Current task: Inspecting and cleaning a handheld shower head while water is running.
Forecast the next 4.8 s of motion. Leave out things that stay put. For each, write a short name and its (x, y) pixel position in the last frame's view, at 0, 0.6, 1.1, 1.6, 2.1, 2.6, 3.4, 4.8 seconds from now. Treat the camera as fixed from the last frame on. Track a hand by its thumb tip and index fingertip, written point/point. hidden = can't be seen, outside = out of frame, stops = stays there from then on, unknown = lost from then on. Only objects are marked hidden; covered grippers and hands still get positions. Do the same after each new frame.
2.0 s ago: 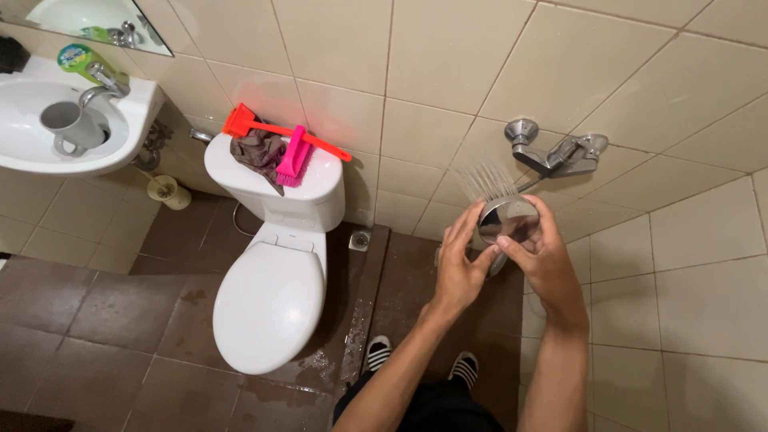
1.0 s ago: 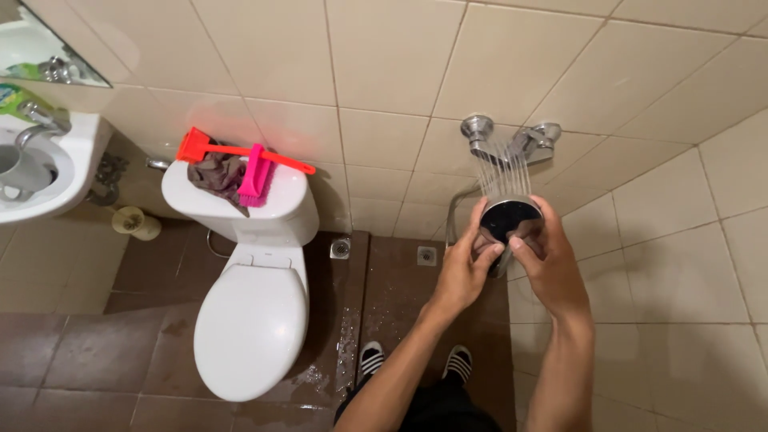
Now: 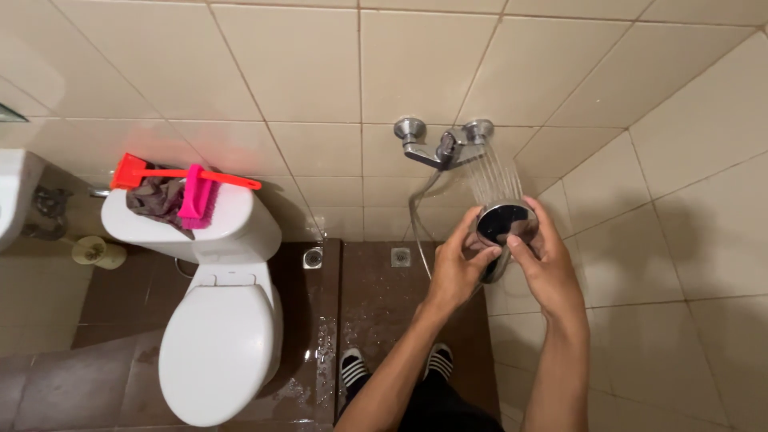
chrome handheld shower head: (505, 224) (572, 226) (618, 232) (637, 249) (678, 269) (681, 276) (614, 250) (530, 259)
left hand: (499, 251)/(482, 205) (564, 254)/(547, 205) (611, 260)/(594, 210) (627, 272)/(613, 227) (662, 289)/(659, 241) (659, 290)/(663, 251) (601, 271)/(586, 237) (510, 279)/(501, 246)
right hand: (509, 238)/(525, 200) (579, 238)/(591, 203) (627, 243)/(633, 207) (647, 259)/(650, 224) (691, 279)/(695, 250) (688, 281)/(692, 253) (616, 254)/(612, 230) (522, 270)/(528, 243)

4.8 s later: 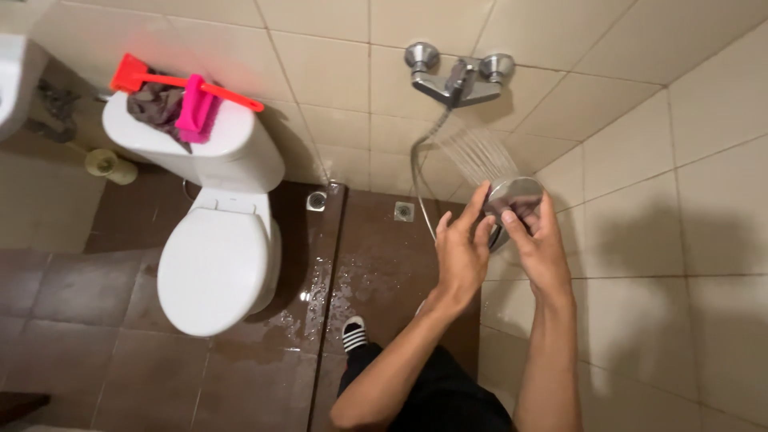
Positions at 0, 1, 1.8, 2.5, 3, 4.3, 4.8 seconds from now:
chrome handheld shower head: (515, 202) (439, 218) (405, 222) (380, 231) (412, 253) (629, 274) (672, 300)
left hand: (490, 220)/(486, 183) (419, 241)/(407, 204) (383, 245)/(370, 209) (361, 254)/(345, 221) (392, 270)/(382, 240) (598, 292)/(605, 247) (642, 319)/(650, 277)
right hand: (505, 213)/(517, 188) (426, 236)/(446, 202) (391, 242)/(415, 196) (381, 249)/(406, 203) (409, 268)/(435, 224) (619, 289)/(651, 254) (665, 309)/(673, 288)

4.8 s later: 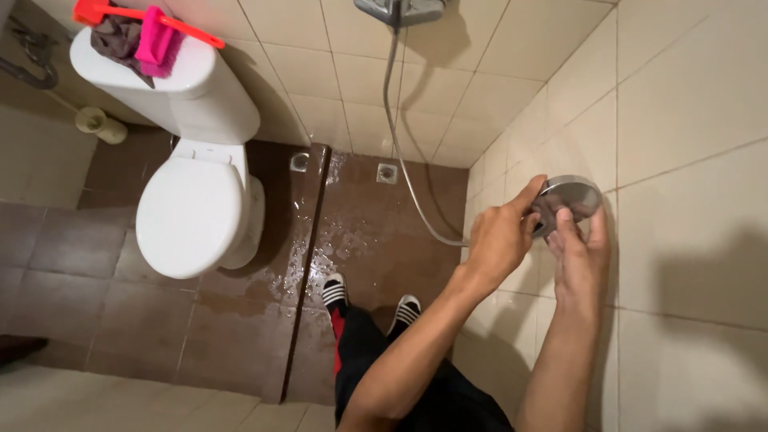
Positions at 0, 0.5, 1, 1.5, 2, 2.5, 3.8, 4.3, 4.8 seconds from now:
chrome handheld shower head: (568, 200) (590, 209) (594, 221) (564, 232) (539, 212) (499, 206) (575, 191) (520, 178) (449, 138)
left hand: (536, 218)/(543, 175) (567, 232)/(565, 188) (570, 242)/(570, 199) (551, 255)/(538, 214) (519, 237)/(516, 202) (482, 232)/(472, 195) (540, 213)/(545, 167) (502, 209)/(487, 154) (444, 185)/(430, 168)
right hand: (563, 211)/(576, 193) (588, 219)/(609, 190) (590, 231)/(608, 206) (563, 237)/(582, 211) (528, 221)/(563, 184) (490, 210)/(515, 183) (547, 203)/(586, 165) (510, 191)/(541, 148) (448, 153)/(471, 108)

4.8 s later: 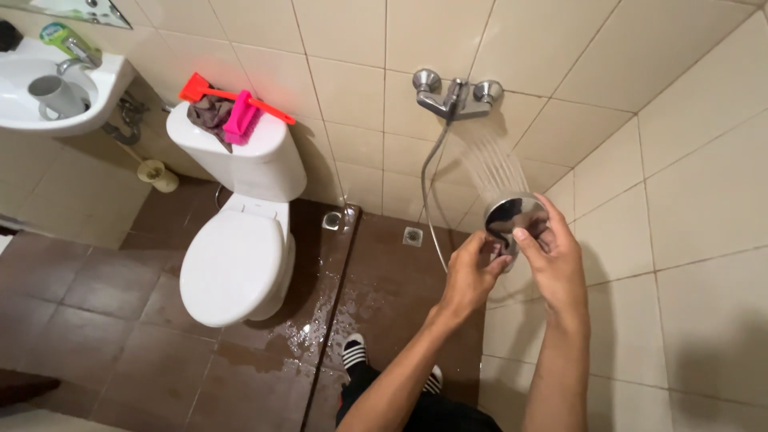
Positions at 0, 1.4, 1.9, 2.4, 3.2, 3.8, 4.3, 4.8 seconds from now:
chrome handheld shower head: (516, 220) (430, 175) (421, 176) (476, 151) (626, 184) (551, 155) (475, 129) (423, 132)
left hand: (509, 259)/(496, 243) (419, 207)/(412, 179) (411, 206)/(395, 169) (465, 182)/(446, 137) (606, 207)/(606, 160) (535, 171)/(521, 148) (462, 146)/(450, 121) (405, 146)/(395, 129)
right hand: (517, 232)/(536, 197) (431, 189)/(441, 173) (426, 190)/(438, 167) (483, 165)/(497, 144) (632, 196)/(650, 191) (558, 159)/(567, 148) (485, 137)/(494, 126) (424, 145)/(446, 127)

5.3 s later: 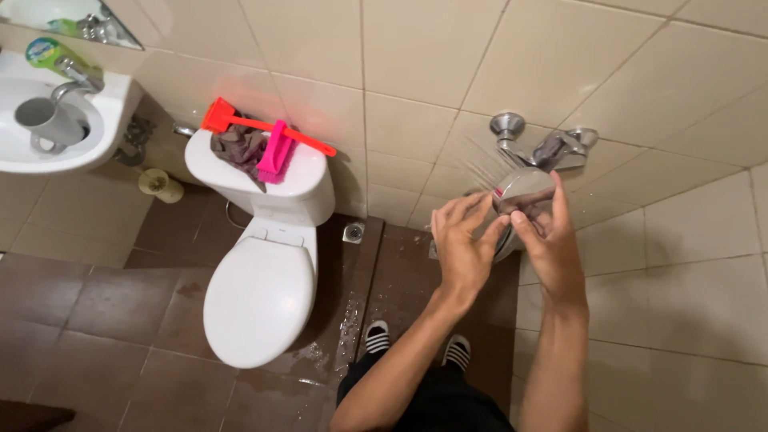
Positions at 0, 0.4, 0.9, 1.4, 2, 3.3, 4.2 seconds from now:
chrome handheld shower head: (524, 196) (469, 199) (443, 211) (464, 213) (504, 214) (458, 200) (486, 192)
left hand: (507, 222)/(493, 197) (453, 223)/(439, 202) (422, 230)/(414, 210) (441, 233)/(433, 204) (481, 236)/(474, 199) (446, 225)/(431, 205) (469, 221)/(456, 184)
right hand: (515, 214)/(551, 174) (460, 215)/(494, 179) (435, 226)/(463, 194) (450, 229)/(481, 196) (490, 228)/(524, 200) (456, 204)/(482, 175) (478, 198)/(512, 169)

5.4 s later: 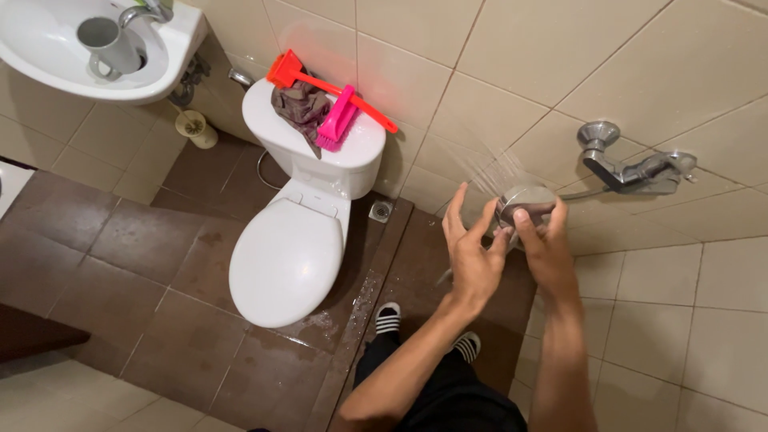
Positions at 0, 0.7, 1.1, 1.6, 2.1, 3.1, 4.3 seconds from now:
chrome handheld shower head: (526, 208) (503, 224) (500, 231) (514, 240) (537, 255) (746, 286) outside
left hand: (506, 234)/(497, 201) (488, 247)/(474, 221) (485, 254)/(475, 229) (496, 255)/(487, 231) (515, 269)/(508, 244) (702, 307)/(718, 262) outside
right hand: (521, 213)/(533, 192) (504, 228)/(514, 206) (502, 235)/(512, 213) (511, 244)/(519, 229) (531, 260)/(547, 240) (726, 291)/outside outside

